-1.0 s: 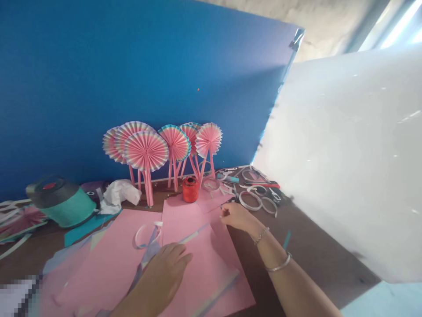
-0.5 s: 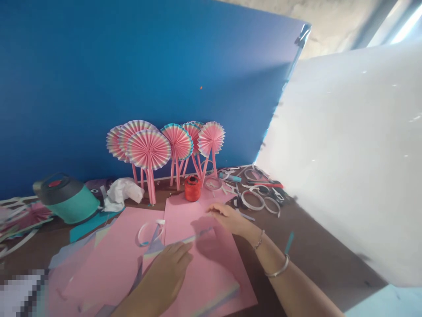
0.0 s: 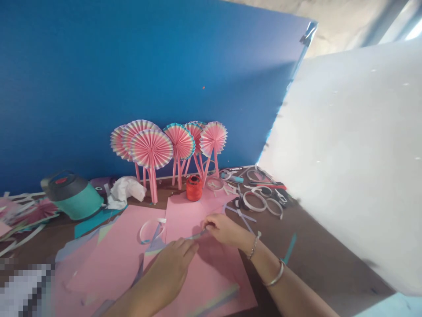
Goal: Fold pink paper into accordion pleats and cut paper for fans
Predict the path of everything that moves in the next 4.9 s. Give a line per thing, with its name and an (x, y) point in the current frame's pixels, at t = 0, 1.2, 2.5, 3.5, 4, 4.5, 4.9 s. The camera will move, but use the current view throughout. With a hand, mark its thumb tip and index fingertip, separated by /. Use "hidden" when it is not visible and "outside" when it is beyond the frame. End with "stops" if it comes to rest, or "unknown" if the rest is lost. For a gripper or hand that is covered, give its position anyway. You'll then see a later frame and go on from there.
left hand: (182, 263)/(200, 248) (186, 254)/(200, 246) (186, 253)/(199, 249) (187, 254)/(197, 249) (187, 254)/(199, 241) stops
right hand: (211, 228)/(202, 232) (211, 232)/(197, 224) (210, 232)/(197, 224) (212, 234)/(198, 223) (215, 231)/(203, 223) (216, 221)/(211, 216) (211, 231)/(210, 230)

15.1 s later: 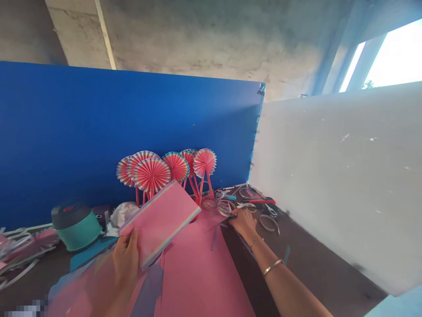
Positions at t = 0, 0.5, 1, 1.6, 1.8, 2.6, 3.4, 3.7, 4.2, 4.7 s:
pink paper sheet with striped edges: (160, 222) (169, 228) (181, 226) (185, 239) (191, 219) (177, 249) (179, 253) (179, 252) (189, 241) (187, 239)
right hand: (233, 220)/(232, 212) (207, 221)/(210, 228) (218, 211)/(219, 218) (212, 228)/(207, 216) (219, 221)/(214, 220) (205, 275)/(198, 266) (210, 264)/(207, 271) (207, 278)/(203, 270) (214, 260)/(209, 259) (211, 255)/(213, 263)

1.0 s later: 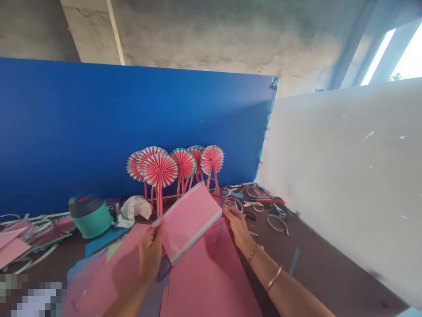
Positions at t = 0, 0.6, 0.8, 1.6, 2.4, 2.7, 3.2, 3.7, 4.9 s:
pink paper sheet with striped edges: (188, 221) (192, 234) (198, 214) (184, 243) (186, 246) (186, 245) (195, 235) stops
left hand: (163, 224)/(163, 230) (169, 224)/(170, 222) unknown
right hand: (224, 208)/(226, 215) (218, 224)/(214, 212) (226, 218)/(221, 217) (210, 269)/(204, 261) (216, 259)/(213, 265) (213, 272)/(209, 265) (220, 256)/(215, 255) (217, 250)/(219, 258) (223, 250)/(222, 252)

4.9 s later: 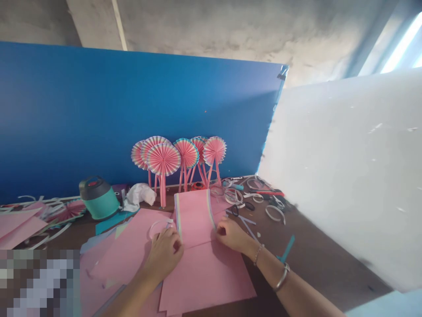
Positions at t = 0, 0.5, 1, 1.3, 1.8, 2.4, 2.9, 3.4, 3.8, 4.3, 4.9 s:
left hand: (178, 244)/(179, 250) (177, 245)/(183, 242) (182, 249)/(199, 246) (180, 251)/(191, 252) (173, 251)/(179, 257) (189, 257)/(197, 253) (164, 242)/(168, 246) (185, 247)/(187, 250) (180, 245)/(184, 253) (174, 237)/(180, 233) (193, 232)/(193, 232)
right hand: (222, 235)/(220, 237) (220, 234)/(217, 232) (216, 241)/(213, 244) (218, 245)/(219, 251) (220, 245)/(219, 248) (213, 253)/(210, 249) (220, 243)/(220, 247) (217, 242)/(217, 239) (223, 241)/(218, 242) (221, 234)/(215, 235) (213, 245)/(202, 242)

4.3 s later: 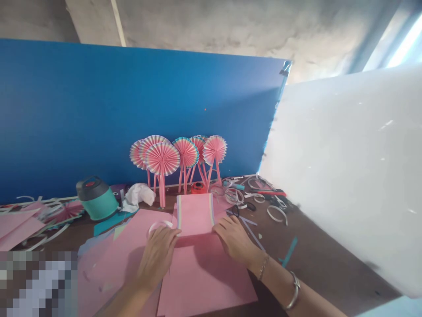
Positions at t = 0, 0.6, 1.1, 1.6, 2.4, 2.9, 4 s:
pink paper sheet with striped edges: (195, 216) (191, 215) (183, 206) (195, 216) (197, 218) stops
left hand: (173, 238)/(179, 234) (192, 234)/(192, 234) (168, 227)/(169, 227) (195, 251)/(196, 253) (181, 242)/(185, 247) (180, 241)/(184, 245) (180, 243)/(198, 237)
right hand: (222, 235)/(215, 236) (213, 248)/(202, 245) (221, 240)/(216, 230) (212, 242)/(213, 248) (218, 237)/(215, 239) (223, 239)/(217, 241) (224, 240)/(214, 238)

